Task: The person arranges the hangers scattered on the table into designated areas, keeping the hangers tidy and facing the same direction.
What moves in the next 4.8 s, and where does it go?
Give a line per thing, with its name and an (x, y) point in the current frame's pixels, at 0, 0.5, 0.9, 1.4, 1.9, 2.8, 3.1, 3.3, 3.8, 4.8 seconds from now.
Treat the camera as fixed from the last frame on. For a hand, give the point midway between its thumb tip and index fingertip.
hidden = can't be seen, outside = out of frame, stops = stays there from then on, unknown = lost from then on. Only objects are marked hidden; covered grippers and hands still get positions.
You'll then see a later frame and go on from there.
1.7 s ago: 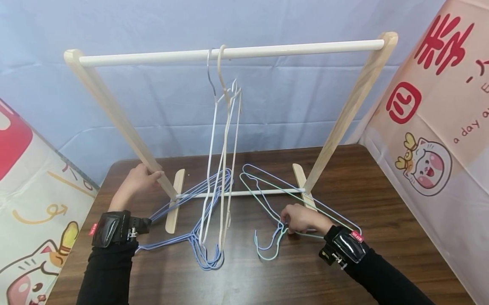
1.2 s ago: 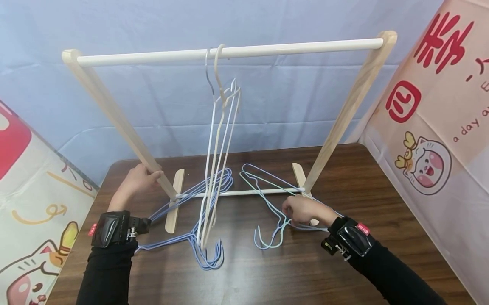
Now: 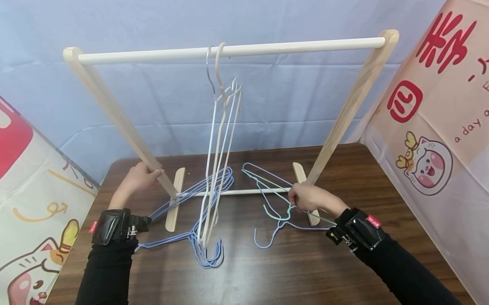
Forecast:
mint green hanger: (292, 199) (294, 198) (296, 197) (297, 196) (297, 193) (296, 187) (294, 180) (293, 177) (292, 171) (284, 160)
right hand: (304, 207) (305, 201) (306, 197) (306, 192) (305, 188) (306, 177) (304, 171) (303, 168) (300, 163) (291, 151)

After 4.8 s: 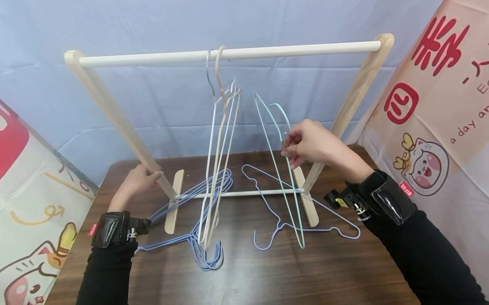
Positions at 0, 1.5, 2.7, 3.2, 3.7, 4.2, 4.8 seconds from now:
mint green hanger: (283, 161) (270, 143) (252, 136) (245, 138) (237, 140) (230, 143) (232, 143)
right hand: (289, 153) (273, 128) (254, 116) (248, 116) (242, 117) (241, 118) (245, 117)

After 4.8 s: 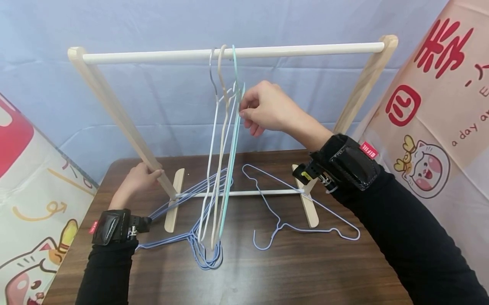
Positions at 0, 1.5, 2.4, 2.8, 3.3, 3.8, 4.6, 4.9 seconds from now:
right hand: (247, 116) (266, 153) (274, 181) (278, 193) (284, 206) (288, 218) (290, 225) (292, 226)

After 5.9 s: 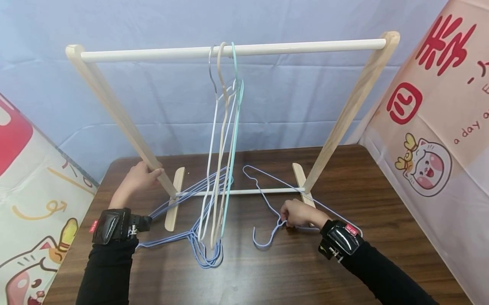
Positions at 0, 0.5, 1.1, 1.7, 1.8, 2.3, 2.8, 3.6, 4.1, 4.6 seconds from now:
right hand: (293, 224) (295, 221) (299, 217) (300, 212) (299, 211) (299, 202) (299, 198) (302, 193) (304, 192) (303, 189)

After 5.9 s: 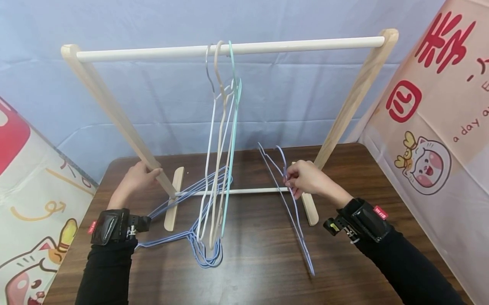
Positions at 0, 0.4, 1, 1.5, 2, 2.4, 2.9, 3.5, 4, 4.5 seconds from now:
light blue hanger: (290, 197) (287, 196) (286, 195) (284, 192) (281, 188) (278, 184) (274, 180) (269, 176) (270, 172) (267, 166)
right hand: (292, 184) (291, 183) (289, 181) (285, 178) (283, 173) (281, 169) (277, 165) (272, 159) (272, 155) (269, 148)

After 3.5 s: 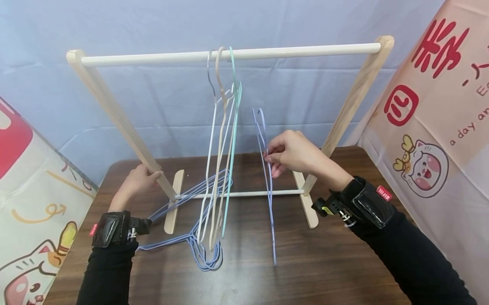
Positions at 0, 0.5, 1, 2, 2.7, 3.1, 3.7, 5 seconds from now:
light blue hanger: (269, 178) (270, 174) (267, 168) (268, 148) (262, 136) (257, 139) (249, 142) (244, 146)
right hand: (272, 161) (271, 157) (269, 150) (271, 123) (264, 112) (259, 114) (251, 117) (248, 120)

